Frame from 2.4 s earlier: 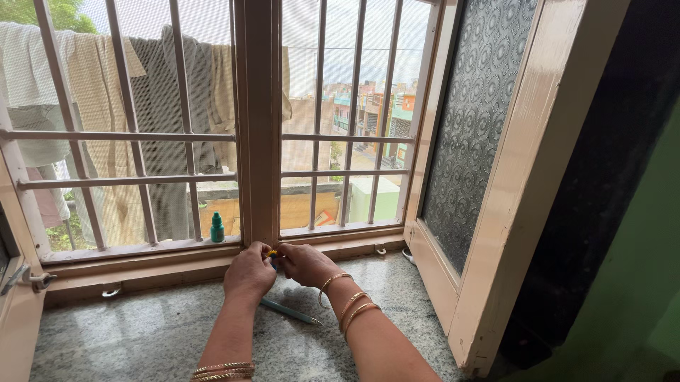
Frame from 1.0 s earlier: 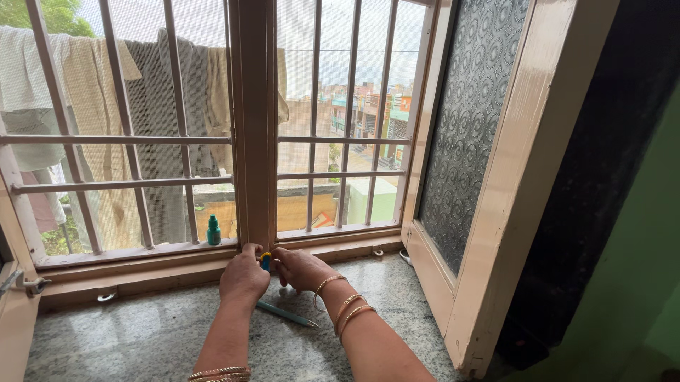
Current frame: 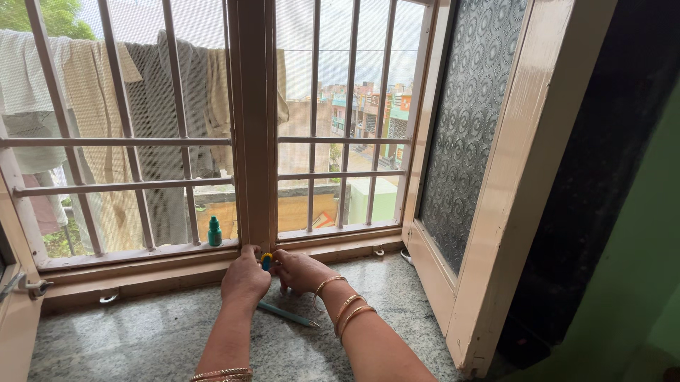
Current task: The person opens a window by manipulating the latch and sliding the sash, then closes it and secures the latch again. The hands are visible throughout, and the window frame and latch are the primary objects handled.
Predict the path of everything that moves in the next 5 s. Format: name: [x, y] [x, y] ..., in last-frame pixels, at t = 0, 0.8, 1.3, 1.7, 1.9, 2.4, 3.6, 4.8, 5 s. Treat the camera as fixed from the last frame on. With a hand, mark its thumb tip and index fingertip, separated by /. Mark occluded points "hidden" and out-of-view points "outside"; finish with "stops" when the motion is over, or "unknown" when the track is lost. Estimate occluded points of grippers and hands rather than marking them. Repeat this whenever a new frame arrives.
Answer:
left hand: [261, 269]/[254, 250] [263, 271]/[255, 251] [260, 270]/[253, 256] [255, 255]/[254, 258] [250, 257]/[248, 259] [263, 272]/[254, 259] [264, 256]/[257, 261] [266, 262]/[256, 252] [273, 262]/[257, 249]
right hand: [274, 267]/[276, 266] [275, 269]/[272, 263] [278, 265]/[278, 263] [268, 275]/[273, 273] [277, 263]/[276, 260] [284, 257]/[285, 255] [283, 258]/[279, 252] stops

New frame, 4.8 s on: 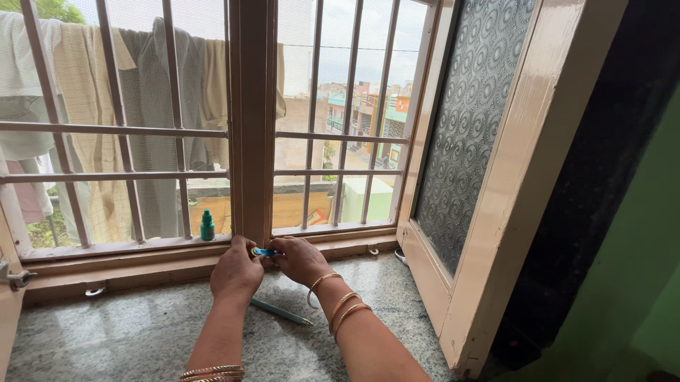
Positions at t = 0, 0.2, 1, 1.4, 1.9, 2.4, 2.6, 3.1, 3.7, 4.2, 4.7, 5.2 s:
left hand: [259, 258]/[248, 248] [266, 258]/[250, 245] [261, 259]/[253, 250] [260, 256]/[255, 247] [258, 251]/[254, 243] [260, 251]/[256, 244] [262, 252]/[256, 243] [262, 250]/[253, 243] [262, 244]/[253, 248] [260, 250]/[256, 241] stops

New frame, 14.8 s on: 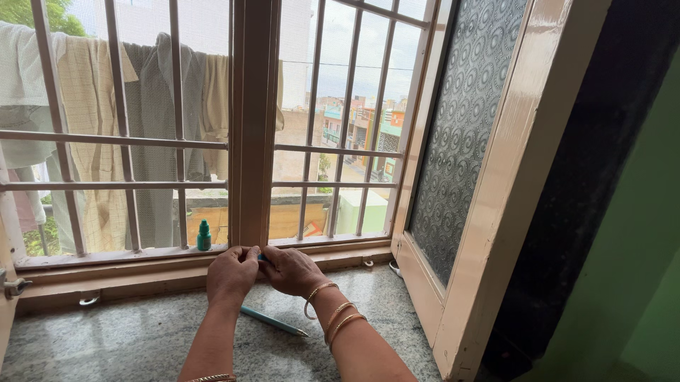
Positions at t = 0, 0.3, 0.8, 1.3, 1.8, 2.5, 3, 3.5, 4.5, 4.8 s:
small blue and yellow screwdriver: [261, 257] [262, 257] [262, 257] [263, 257] [261, 268] [265, 300] hidden hidden [266, 299] hidden
beige wooden window shutter with patterned glass: [5, 294] [5, 294] [5, 294] [5, 294] [5, 294] [5, 294] [5, 294] outside [109, 125] [116, 127]
left hand: [254, 250]/[255, 259] [256, 250]/[255, 260] [255, 249]/[255, 257] [255, 249]/[256, 258] [253, 261]/[251, 265] [212, 232]/[181, 214] [197, 251]/[136, 228] [176, 287]/[87, 269] [224, 239]/[203, 229] [219, 262]/[219, 231]
right hand: [258, 263]/[267, 263] [258, 263]/[267, 264] [259, 263]/[268, 265] [259, 262]/[270, 265] [259, 273]/[263, 270] [258, 298]/[274, 291] [240, 288]/[267, 291] [233, 288]/[260, 295] [244, 269]/[243, 239] [248, 281]/[255, 234]

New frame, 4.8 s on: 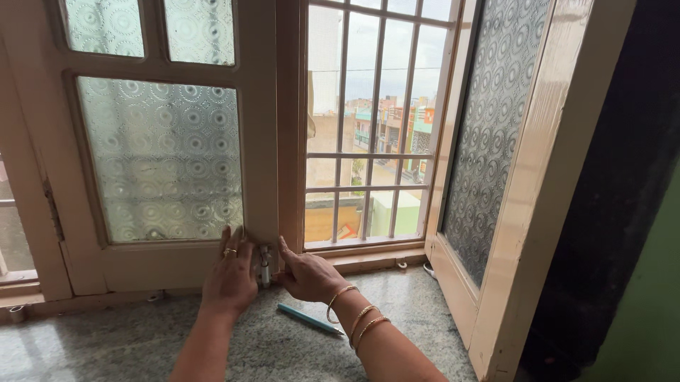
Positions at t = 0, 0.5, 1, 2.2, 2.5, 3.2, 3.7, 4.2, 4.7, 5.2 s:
left hand: [252, 261]/[251, 232] [247, 283]/[255, 242] [248, 288]/[259, 251] [245, 292]/[258, 250] [248, 292]/[258, 251] [258, 293]/[263, 258] [256, 271]/[255, 248] [261, 276]/[254, 240] [260, 278]/[257, 241] [259, 268]/[251, 239]
right hand: [279, 279]/[283, 234] [282, 272]/[271, 248] [282, 279]/[270, 245] [294, 275]/[267, 253] [296, 277]/[266, 255] [297, 277]/[268, 258] [292, 279]/[265, 255] [286, 275]/[262, 254] [282, 276]/[270, 256] [282, 279]/[266, 267]

